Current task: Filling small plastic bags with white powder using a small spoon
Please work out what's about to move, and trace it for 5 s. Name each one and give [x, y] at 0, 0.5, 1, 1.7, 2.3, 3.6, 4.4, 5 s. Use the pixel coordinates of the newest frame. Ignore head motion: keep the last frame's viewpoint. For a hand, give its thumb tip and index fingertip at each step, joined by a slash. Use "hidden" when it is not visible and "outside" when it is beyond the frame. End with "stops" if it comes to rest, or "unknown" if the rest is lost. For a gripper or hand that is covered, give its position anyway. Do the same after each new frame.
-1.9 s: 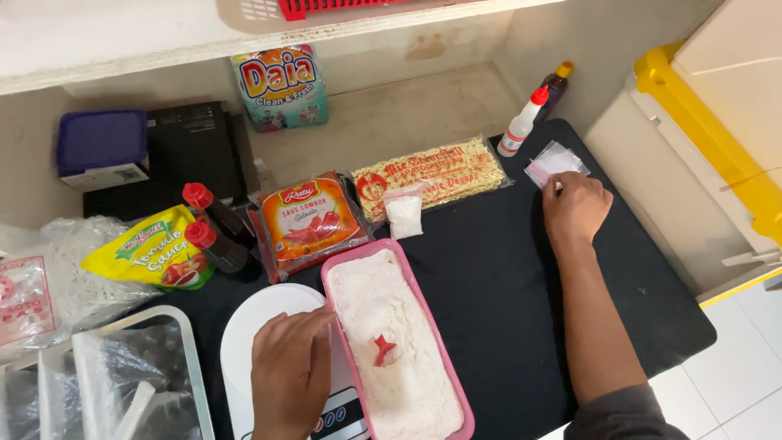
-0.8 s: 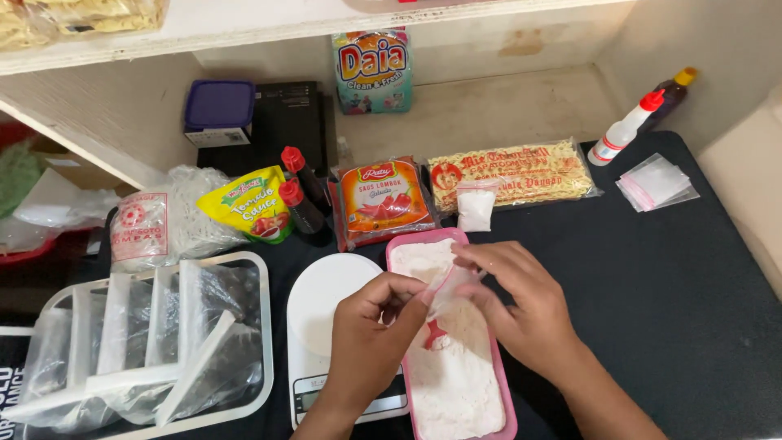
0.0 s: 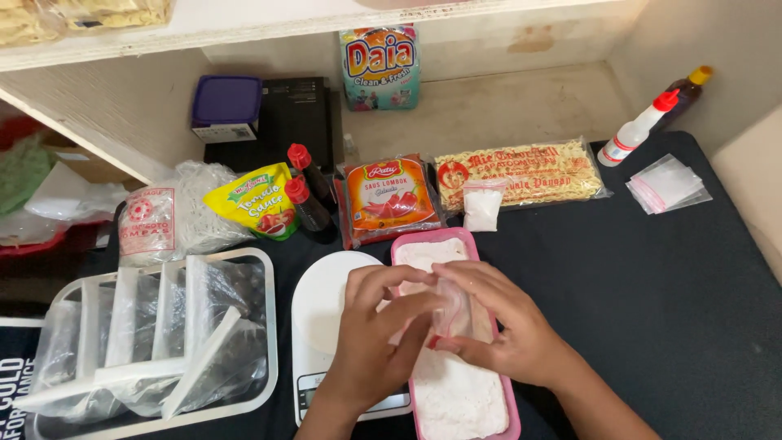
small clear zip bag: [451, 306] [464, 324] [462, 321] [462, 325] [470, 314] [487, 284] [464, 309] [528, 270]
left hand: [427, 308]/[445, 299] [435, 331]/[440, 336] [435, 325]/[442, 317] [438, 327]/[440, 333] [448, 343]/[449, 325] [453, 311]/[431, 323] [431, 308]/[444, 311] [443, 332]/[434, 330]
right hand: [437, 348]/[438, 270] [452, 350]/[426, 298] [453, 334]/[430, 306] [452, 340]/[427, 308] [459, 329]/[439, 303] [479, 292]/[471, 271] [450, 340]/[450, 283] [556, 276]/[502, 247]

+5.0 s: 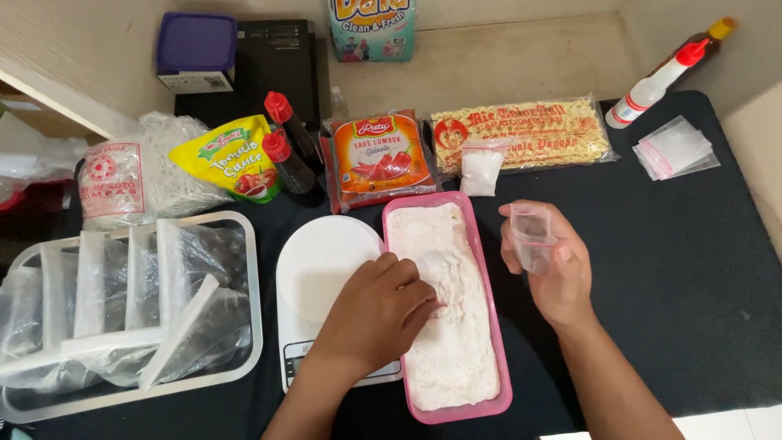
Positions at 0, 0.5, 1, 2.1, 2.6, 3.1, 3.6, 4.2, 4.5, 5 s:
small clear zip bag: [533, 238] [517, 237] [502, 247] [467, 270] [470, 270] [462, 273] [485, 259] [490, 257] [485, 259] [478, 265]
small red plastic spoon: [436, 304] [421, 249] [419, 255] [444, 262] [455, 266] [444, 263] [421, 265] [429, 269] [422, 275] [407, 261]
left hand: [437, 302]/[428, 300] [414, 254]/[410, 253] [407, 250]/[399, 255] [443, 265]/[442, 262] [445, 271]/[453, 263] [431, 264]/[439, 255] [387, 269]/[383, 267] [422, 270]/[419, 270] [409, 267]/[406, 273] [373, 247]/[366, 274]
right hand: [565, 246]/[504, 213] [527, 255]/[509, 214] [474, 273]/[499, 214] [448, 293]/[449, 251] [457, 292]/[450, 252] [448, 304]/[445, 249] [478, 282]/[470, 238] [476, 283]/[481, 228] [463, 283]/[475, 231] [452, 299]/[463, 239]

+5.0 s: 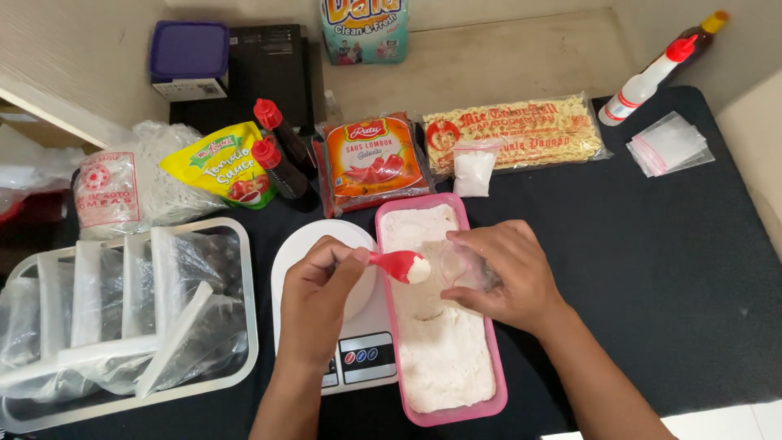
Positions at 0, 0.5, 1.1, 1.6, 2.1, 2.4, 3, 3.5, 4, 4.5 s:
small clear zip bag: [468, 266] [459, 276] [471, 263] [514, 241] [502, 251] [474, 268] [467, 277] [469, 285] [479, 284] [477, 290]
small red plastic spoon: [397, 264] [438, 271] [435, 268] [416, 257] [413, 262] [397, 259] [455, 271] [462, 277] hidden hidden
left hand: [363, 251]/[356, 278] [429, 276]/[433, 264] [398, 280]/[400, 267] [405, 258]/[400, 260] [397, 259]/[395, 265] [359, 253]/[362, 272] [442, 280]/[445, 273] [459, 281]/[460, 270] [472, 283]/[476, 281] [471, 288]/[469, 276]
right hand: [443, 301]/[453, 241] [441, 307]/[439, 248] [468, 292]/[457, 240] [543, 250]/[506, 204] [509, 274]/[496, 218] [456, 301]/[464, 240] [446, 309]/[450, 248] [453, 332]/[456, 255] [463, 323]/[455, 259] [464, 321]/[445, 263]

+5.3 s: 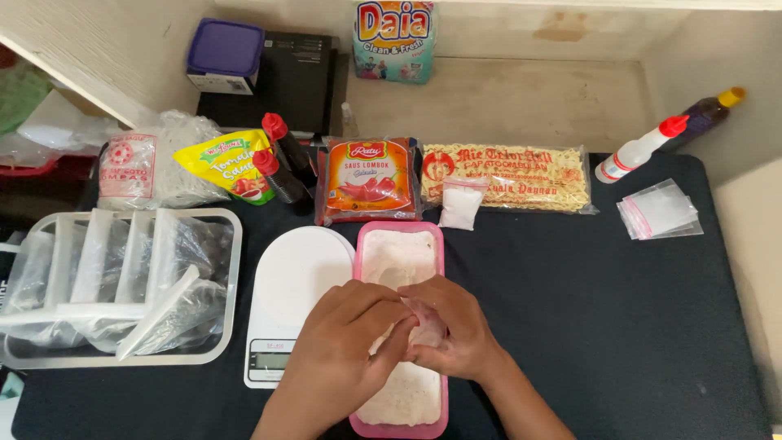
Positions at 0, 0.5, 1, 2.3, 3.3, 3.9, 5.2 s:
small clear zip bag: [424, 324] [438, 305] [444, 269] [417, 304] [406, 325] [441, 290] [418, 301]
small red plastic spoon: hidden [378, 295] [379, 274] [398, 301] [391, 325] [358, 276] [369, 277]
left hand: [411, 322]/[409, 314] [340, 295]/[345, 292] [374, 271]/[369, 270] [389, 307]/[394, 301] [372, 313]/[383, 323] [356, 272]/[353, 268] [341, 270]/[341, 278]
right hand: [404, 356]/[404, 293] [429, 334]/[429, 276] [435, 305]/[451, 234] [398, 334]/[411, 271] [392, 352]/[395, 298] [461, 309]/[436, 250] [413, 331]/[407, 275]

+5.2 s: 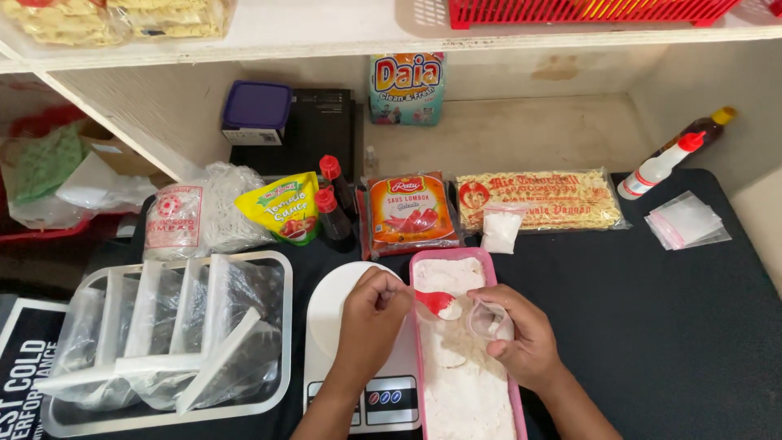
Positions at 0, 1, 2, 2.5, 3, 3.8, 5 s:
small clear zip bag: [491, 320] [489, 325] [485, 320] [518, 302] [519, 301] [507, 303] [495, 318]
small red plastic spoon: [434, 302] [452, 313] [479, 313] [449, 296] [457, 313] [446, 309] [452, 302]
left hand: [404, 297]/[407, 305] [426, 307]/[431, 316] [461, 320]/[458, 316] [433, 294]/[432, 295] [446, 304]/[441, 308] [433, 298]/[429, 307] [415, 296]/[428, 300]
right hand: [496, 349]/[471, 297] [468, 357]/[463, 297] [482, 352]/[462, 299] [541, 314]/[496, 271] [544, 314]/[495, 272] [517, 329]/[493, 274] [488, 351]/[478, 291]

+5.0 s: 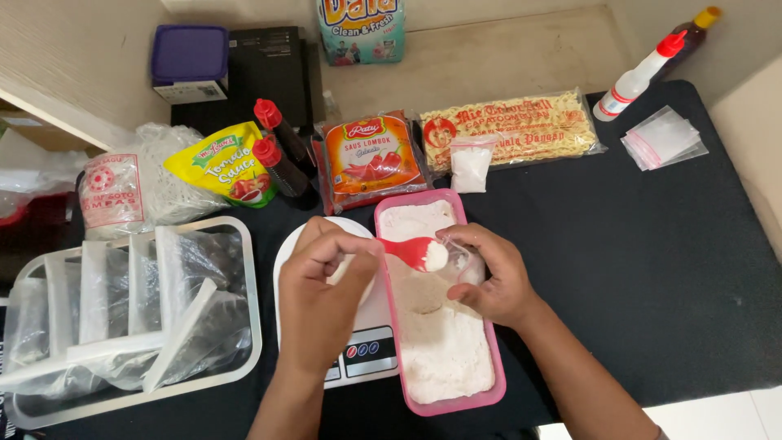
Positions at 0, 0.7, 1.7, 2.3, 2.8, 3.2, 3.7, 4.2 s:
small clear zip bag: [462, 263] [465, 267] [483, 244] [472, 249] [460, 261] [466, 263] stops
small red plastic spoon: [411, 252] [459, 262] [411, 249] [418, 264] [377, 249] [458, 261] [460, 266] [467, 262]
left hand: [371, 249]/[384, 252] [454, 273]/[453, 268] [401, 245]/[400, 247] [406, 256]/[403, 262] [345, 243]/[341, 260] [451, 270]/[450, 264] [444, 274]/[458, 272] [449, 269]/[460, 263]
right hand: [455, 298]/[444, 237] [447, 302]/[443, 244] [500, 254]/[458, 218] [481, 273]/[453, 226] [447, 296]/[448, 234] [451, 296]/[443, 237] [453, 302]/[444, 242] [458, 303]/[449, 241]

